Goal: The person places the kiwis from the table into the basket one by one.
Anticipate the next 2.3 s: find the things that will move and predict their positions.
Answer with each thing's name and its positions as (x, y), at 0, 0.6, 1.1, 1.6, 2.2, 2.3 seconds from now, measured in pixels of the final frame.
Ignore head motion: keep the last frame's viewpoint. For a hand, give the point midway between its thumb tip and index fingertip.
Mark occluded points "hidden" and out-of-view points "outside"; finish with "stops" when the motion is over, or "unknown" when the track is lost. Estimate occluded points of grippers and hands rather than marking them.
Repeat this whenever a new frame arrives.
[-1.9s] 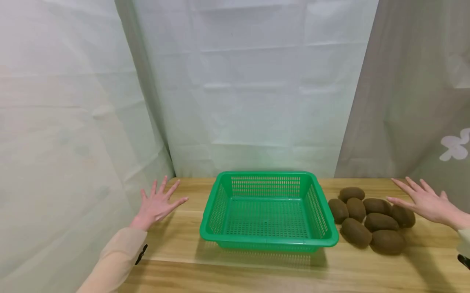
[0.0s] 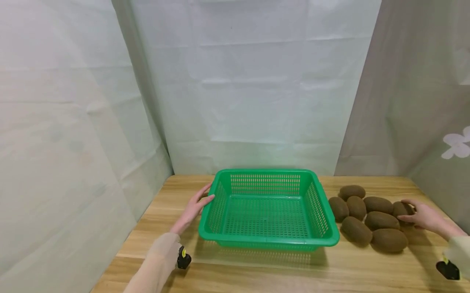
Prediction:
brown kiwi: (403, 212) (404, 212) (406, 202) (385, 187) (339, 181) (333, 182)
right hand: (395, 210) (396, 211) (398, 199) (381, 183) (340, 179) (332, 179)

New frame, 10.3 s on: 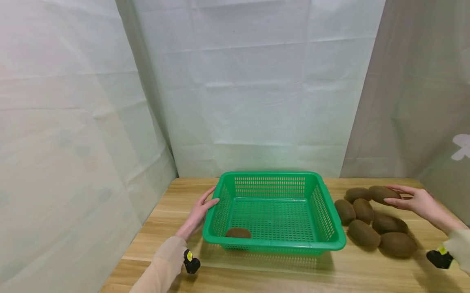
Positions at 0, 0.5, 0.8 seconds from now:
brown kiwi: (383, 195) (359, 185) (336, 180)
right hand: (380, 193) (357, 183) (333, 178)

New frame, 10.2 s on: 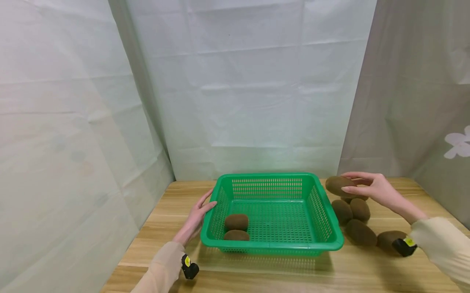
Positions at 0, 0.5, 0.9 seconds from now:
brown kiwi: (342, 186) (305, 181) (278, 183)
right hand: (338, 182) (300, 178) (272, 181)

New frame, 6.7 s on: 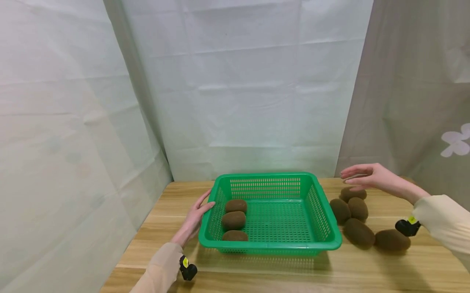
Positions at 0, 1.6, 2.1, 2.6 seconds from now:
brown kiwi: (392, 240) hidden hidden (391, 229)

